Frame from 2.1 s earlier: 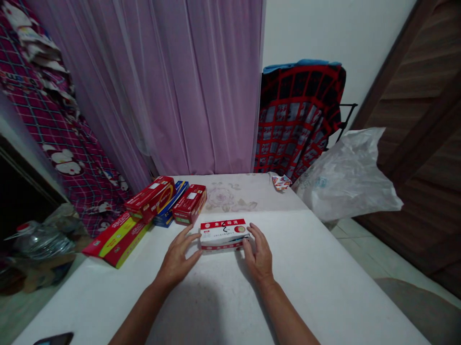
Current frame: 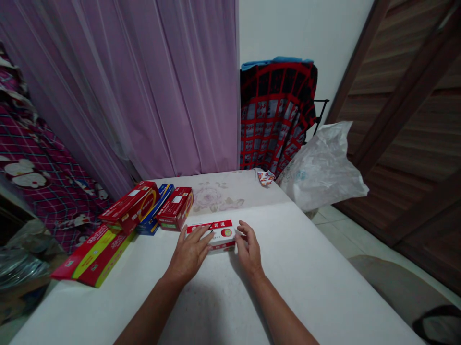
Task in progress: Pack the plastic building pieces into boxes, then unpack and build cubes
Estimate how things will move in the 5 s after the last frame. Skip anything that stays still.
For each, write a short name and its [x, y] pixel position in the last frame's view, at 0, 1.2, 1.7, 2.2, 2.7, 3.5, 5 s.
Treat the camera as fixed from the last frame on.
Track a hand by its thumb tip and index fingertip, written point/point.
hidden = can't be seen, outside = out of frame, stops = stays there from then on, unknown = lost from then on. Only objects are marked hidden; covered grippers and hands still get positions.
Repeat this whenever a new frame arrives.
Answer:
white and red cardboard box: [214, 235] [225, 237] [230, 241] [227, 242] [224, 247] stops
bunch of blue plastic building pieces: hidden hidden hidden [234, 246] [223, 249] [222, 246] [225, 241]
left hand: [207, 247]/[214, 235] [222, 248]/[216, 226] [224, 252]/[217, 230] [221, 251]/[219, 234] [219, 239]/[220, 232] [205, 225]/[205, 209] [190, 250]/[197, 223]
right hand: [237, 236]/[236, 230] [251, 227]/[245, 226] [254, 230]/[245, 231] [254, 230]/[242, 229] [252, 230]/[241, 227] [252, 227]/[242, 229] [246, 227]/[235, 220]

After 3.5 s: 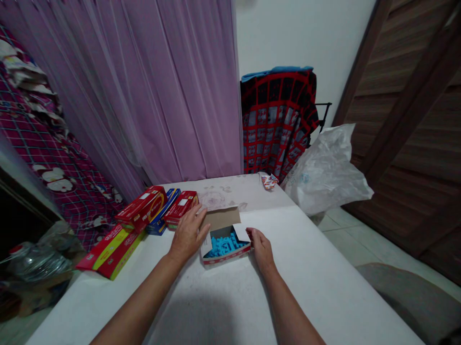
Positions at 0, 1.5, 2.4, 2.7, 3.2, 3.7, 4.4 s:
white and red cardboard box: [225, 244] [227, 244] [228, 248] [226, 244] [218, 240] [218, 242] [216, 239]
bunch of blue plastic building pieces: [225, 247] [227, 243] [227, 247] [225, 247] [218, 261] stops
left hand: [207, 225]/[208, 210] [194, 248]/[201, 223] [203, 244]/[200, 237] [205, 238]/[202, 233] [197, 240]/[195, 236] [200, 246]/[200, 244] [194, 248]/[192, 235]
right hand: [253, 228]/[244, 230] [247, 229]/[237, 222] [245, 232]/[236, 231] [244, 228]/[235, 227] [241, 253]/[235, 249] unknown

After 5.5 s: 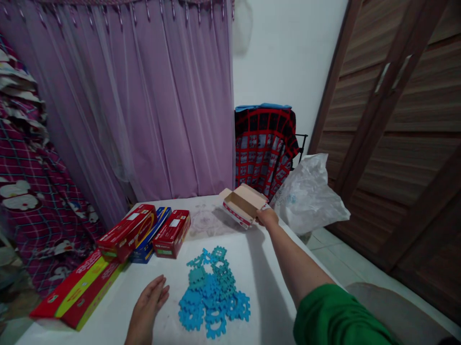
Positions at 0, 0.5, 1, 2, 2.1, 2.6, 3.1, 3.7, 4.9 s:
red cardboard box with white label: [172, 233] [172, 233] [170, 235] [172, 230] [172, 229] [176, 228] [179, 231] [170, 302] [165, 308]
left hand: [162, 282]/[163, 278] [159, 274]/[157, 271] [157, 276]/[158, 271] [171, 246]/[159, 236] [174, 241]/[162, 234] [176, 240]/[170, 235] [177, 236]/[172, 235] outside [143, 333]/[140, 299]
right hand: [256, 213]/[257, 218] [228, 221]/[225, 223] [180, 236]/[179, 234] [218, 249]/[216, 251] [228, 254]/[225, 256] [256, 271]/[253, 270] [256, 270]/[253, 269] [238, 277]/[233, 272] [194, 299]/[190, 284]

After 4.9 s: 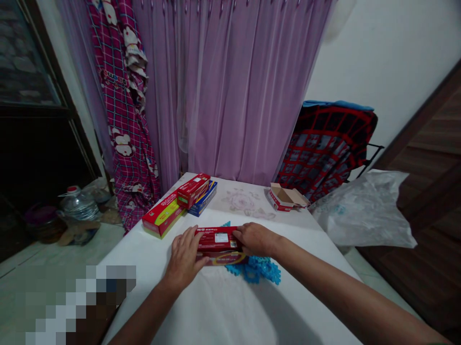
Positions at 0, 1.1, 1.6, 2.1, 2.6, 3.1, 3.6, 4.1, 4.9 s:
left hand: [201, 254]/[202, 233] [204, 265]/[215, 247] [201, 262]/[215, 246] [202, 262]/[215, 245] [199, 234]/[196, 220] [196, 227]/[195, 228] [203, 231]/[197, 216] [204, 232]/[200, 220] [192, 230]/[198, 224]
right hand: [241, 247]/[236, 237] [245, 248]/[236, 229] [243, 246]/[237, 233] [243, 236]/[243, 236] [245, 225]/[240, 224] [252, 235]/[244, 227] [239, 227]/[239, 216] [235, 229]/[240, 225] [248, 228]/[240, 223]

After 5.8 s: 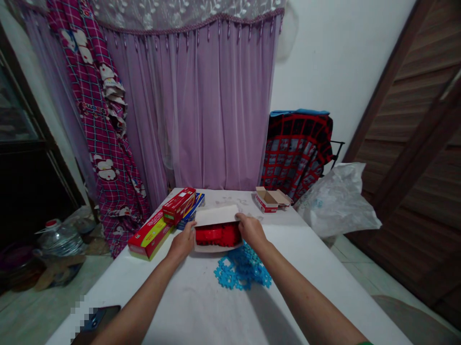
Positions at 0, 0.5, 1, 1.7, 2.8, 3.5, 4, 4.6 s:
red cardboard box with white label: [218, 231] [231, 236] [230, 241] [235, 238] hidden [243, 201] stops
red cardboard box with white label: [179, 206] [179, 206] [179, 206] [179, 206] [179, 206] [178, 203] [214, 225] [242, 296]
bunch of red plastic building pieces: [218, 235] [232, 255] [231, 251] stops
left hand: [192, 231]/[195, 224] [209, 249]/[211, 241] [210, 241]/[207, 240] [210, 254]/[210, 241] [198, 226]/[195, 219] [179, 209]/[164, 198] [203, 244]/[185, 219] [217, 315]/[215, 270]
right hand: [243, 224]/[237, 216] [257, 245]/[250, 237] [254, 249]/[250, 244] [254, 253]/[251, 248] unknown

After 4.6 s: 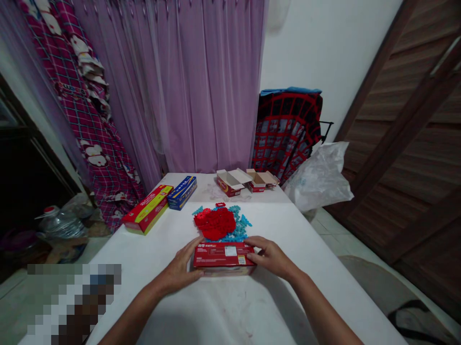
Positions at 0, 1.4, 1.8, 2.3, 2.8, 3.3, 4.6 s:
red cardboard box with white label: [224, 258] [225, 261] [224, 268] stops
left hand: [201, 271]/[201, 239] [206, 255]/[204, 253] [205, 260]/[209, 251] [204, 274]/[208, 256] [196, 250]/[199, 248] [198, 253]/[197, 242] [196, 266]/[200, 251]
right hand: [247, 254]/[240, 244] [247, 258]/[244, 253] [248, 259]/[241, 254] [251, 265]/[248, 264] [268, 258]/[260, 259] [252, 264]/[248, 248] [265, 268]/[249, 253]

